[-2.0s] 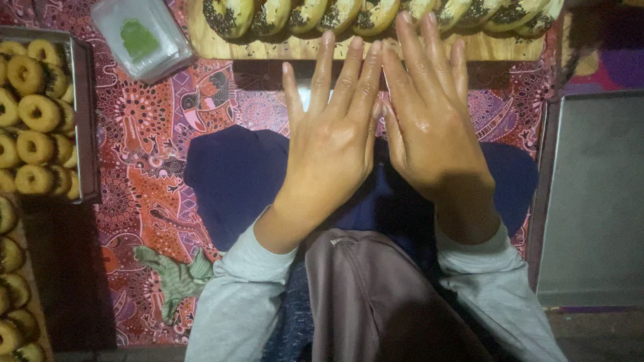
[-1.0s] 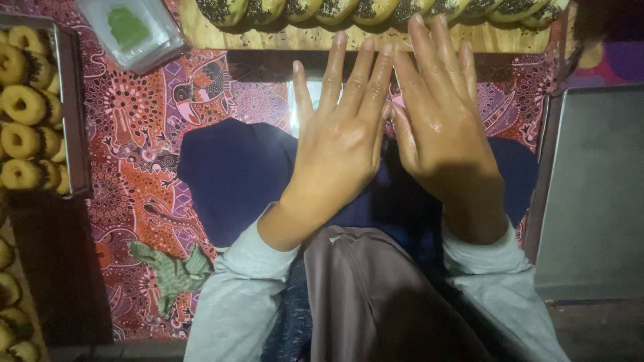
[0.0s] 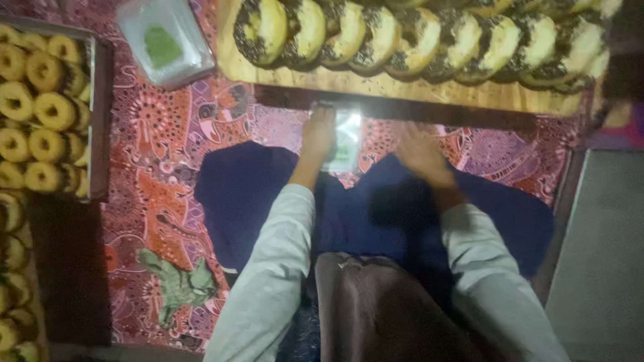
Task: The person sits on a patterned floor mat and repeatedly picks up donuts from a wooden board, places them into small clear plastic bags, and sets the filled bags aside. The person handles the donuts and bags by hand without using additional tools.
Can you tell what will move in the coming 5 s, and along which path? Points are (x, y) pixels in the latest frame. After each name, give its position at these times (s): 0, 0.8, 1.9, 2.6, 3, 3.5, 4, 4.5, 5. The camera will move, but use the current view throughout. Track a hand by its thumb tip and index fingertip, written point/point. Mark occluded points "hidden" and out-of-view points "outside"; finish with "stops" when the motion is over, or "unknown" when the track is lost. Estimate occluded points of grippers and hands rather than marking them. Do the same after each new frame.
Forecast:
chocolate and cheese topped donut: (260, 30) (260, 30) (260, 30) (269, 37) (245, 120) (251, 120) (249, 236) (264, 238) (274, 230)
clear plastic bag with green logo: (340, 139) (318, 153) (226, 153) (189, 117) (215, 126) (233, 126) (242, 233) (257, 241) (271, 233)
left hand: (330, 124)/(331, 115) (294, 141)/(288, 122) (220, 176)/(171, 149) (140, 112)/(160, 94) (158, 130)/(171, 88) (283, 183)/(265, 166) (210, 229)/(220, 218) (236, 226)/(240, 219) (199, 230)/(240, 214)
right hand: (417, 129)/(425, 124) (320, 149)/(319, 137) (254, 157)/(228, 118) (254, 74)/(265, 8) (223, 170)/(231, 112) (239, 167)/(245, 111) (228, 248)/(237, 239) (228, 229)/(208, 214) (275, 222)/(262, 212)

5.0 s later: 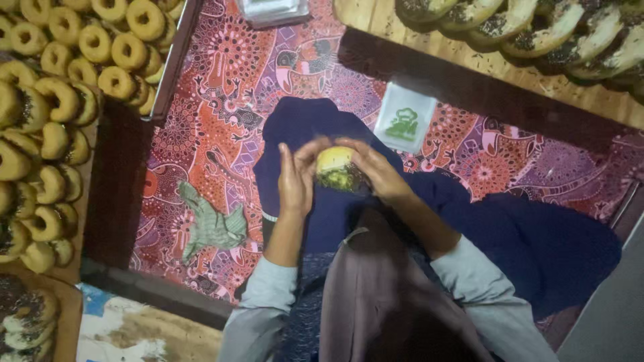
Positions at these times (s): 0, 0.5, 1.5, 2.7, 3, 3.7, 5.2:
chocolate and cheese topped donut: (339, 169) (331, 148) (470, 142) stops
chocolate and cheese topped donut: (425, 8) (425, 8) (425, 8) (380, 64) (378, 85) (371, 64) (335, 179)
clear plastic bag with green logo: (339, 169) (330, 148) (470, 142) stops
clear plastic bag with green logo: (404, 118) (404, 118) (413, 88) (332, 36) (352, 60) (376, 68) (335, 173)
left hand: (284, 143)/(326, 138) (299, 152)/(299, 166) (404, 78)/(396, 47) (278, 28)/(297, 4) (295, 42)/(310, 19) (401, 137)/(402, 117) (285, 153)/(314, 149)
right hand: (354, 155)/(339, 145) (354, 145)/(358, 154) (425, 80)/(423, 73) (361, 94)/(400, 37) (370, 107)/(405, 52) (371, 94)/(396, 43) (353, 149)/(334, 150)

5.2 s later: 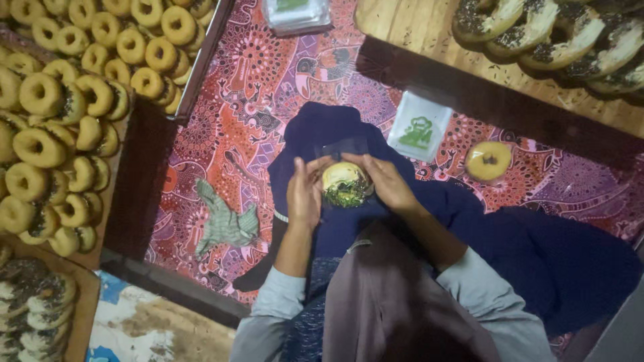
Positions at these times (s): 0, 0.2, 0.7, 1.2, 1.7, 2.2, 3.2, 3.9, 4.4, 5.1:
chocolate and cheese topped donut: (345, 184) (335, 155) (420, 160) (484, 164) stops
chocolate and cheese topped donut: (488, 17) (488, 17) (488, 17) (488, 17) (488, 17) (476, 15) (424, 70) (329, 177) (334, 181) (339, 185)
clear plastic bag with green logo: (345, 179) (335, 155) (417, 160) (482, 164) stops
clear plastic bag with green logo: (420, 127) (420, 127) (420, 127) (421, 120) (436, 113) (396, 54) (426, 66) (328, 175) (309, 180) (339, 180)
left hand: (298, 157)/(326, 155) (306, 165)/(312, 172) (405, 160)/(404, 152) (420, 116)/(424, 112) (424, 108)/(431, 92) (367, 43)/(368, 30) (447, 134)/(408, 102) (310, 168)/(313, 163) (305, 167)/(308, 161) (312, 165)/(321, 163)
right hand: (364, 155)/(345, 156) (368, 144)/(365, 150) (431, 146)/(436, 134) (456, 113)/(480, 101) (443, 114)/(446, 93) (460, 55)/(495, 27) (410, 94)/(455, 52) (340, 168)/(347, 164) (318, 163)/(304, 143) (355, 156)/(343, 158)

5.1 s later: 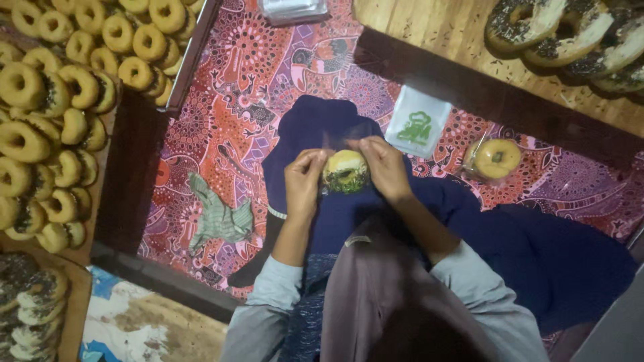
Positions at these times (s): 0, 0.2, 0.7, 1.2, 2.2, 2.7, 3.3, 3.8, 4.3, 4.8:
chocolate and cheese topped donut: (476, 159) (482, 158) (497, 155) (510, 153) (618, 291) outside outside (582, 311) stops
chocolate and cheese topped donut: (496, 158) (496, 158) (496, 158) (493, 156) (589, 283) outside outside (576, 356) (565, 322) (569, 302)
chocolate and cheese topped donut: (345, 172) (338, 145) (337, 158) (522, 159) (495, 162) outside outside (602, 361) (595, 333) (581, 311)
clear plastic bag with green logo: (474, 159) (480, 158) (495, 155) (507, 152) (617, 290) outside outside (582, 311) stops
clear plastic bag with green logo: (494, 158) (494, 158) (494, 158) (492, 156) (587, 282) outside outside (576, 356) (565, 322) (569, 302)
clear plastic bag with green logo: (345, 166) (338, 145) (336, 158) (522, 159) (494, 162) outside outside (600, 361) (594, 333) (580, 311)
clear plastic bag with green logo: (418, 123) (418, 123) (418, 123) (418, 123) (418, 123) (418, 123) (418, 123) (418, 125) (443, 114) (459, 109)
left hand: (317, 150)/(327, 149) (307, 154)/(313, 159) (317, 169)/(316, 180) (492, 145)/(483, 136) (455, 151)/(453, 149) (548, 155)/(546, 151) (383, 71)/(382, 58) (417, 92)/(414, 86) (432, 95)/(433, 90) (446, 99)/(455, 93)
right hand: (361, 142)/(350, 144) (376, 132)/(375, 145) (431, 136)/(438, 133) (543, 157)/(534, 154) (497, 152)/(494, 143) outside (567, 344)/(573, 353) (612, 301)/(619, 301) (585, 318)/(621, 331) (603, 311)/(588, 298)

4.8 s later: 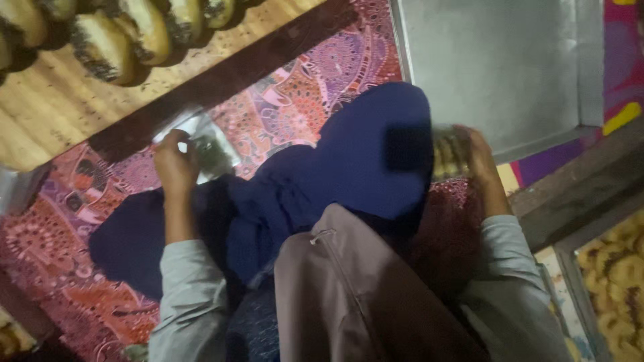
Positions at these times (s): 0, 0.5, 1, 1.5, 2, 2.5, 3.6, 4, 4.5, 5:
chocolate and cheese topped donut: (446, 154) (432, 164) (432, 164) (432, 164) (432, 164) (432, 164) hidden hidden hidden hidden
chocolate and cheese topped donut: (104, 48) (104, 48) (104, 48) (104, 48) (117, 120) (88, 136) (139, 228) (164, 264) (166, 252) (193, 240)
clear plastic bag with green logo: (446, 154) (432, 164) (432, 164) (432, 164) (432, 164) (432, 164) hidden hidden hidden hidden
clear plastic bag with green logo: (201, 147) (170, 155) (148, 175) (104, 164) (78, 154) (74, 122) (142, 226) (165, 253) (169, 249) (193, 236)
left hand: (192, 146)/(188, 139) (172, 168)/(148, 153) (113, 191)/(99, 183) (56, 166)/(29, 159) (32, 170)/(33, 153) (91, 176)/(82, 147) (127, 255)/(104, 254) (118, 284)/(117, 277) (114, 278)/(115, 269) (95, 288)/(114, 259)
right hand: (466, 138)/(456, 135) (198, 134)/(192, 128) (148, 177)/(135, 147) (130, 179)/(121, 161) (93, 170)/(79, 87) (101, 169)/(57, 122) (122, 250)/(95, 229) (97, 304)/(107, 294) (86, 275)/(48, 279) (159, 237)/(151, 234)

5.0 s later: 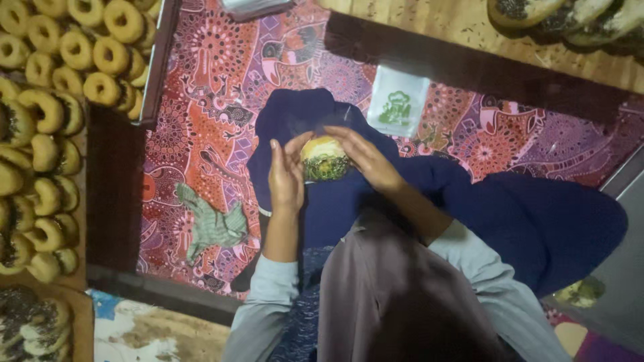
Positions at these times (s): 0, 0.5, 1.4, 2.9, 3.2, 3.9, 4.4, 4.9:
chocolate and cheese topped donut: (324, 159) (316, 137) (481, 137) stops
chocolate and cheese topped donut: (525, 10) (525, 10) (525, 10) outside (491, 78) (398, 83) (321, 169) (314, 163)
clear plastic bag with green logo: (324, 156) (315, 138) (481, 137) stops
clear plastic bag with green logo: (397, 103) (397, 103) (424, 86) (416, 36) (423, 33) (396, 80) (323, 158) (314, 157)
left hand: (276, 137)/(303, 128) (294, 145)/(295, 159) (450, 84)/(449, 77) (405, 1)/outside (408, 2)/outside (426, 159)/(419, 119) (299, 153)/(300, 146) (285, 159)/(290, 148)
right hand: (345, 144)/(332, 133) (344, 133)/(348, 136) (476, 97)/(489, 74) (518, 41)/outside (485, 107)/(541, 40) (403, 115)/(416, 61) (321, 165)/(321, 159) (373, 114)/(372, 97)

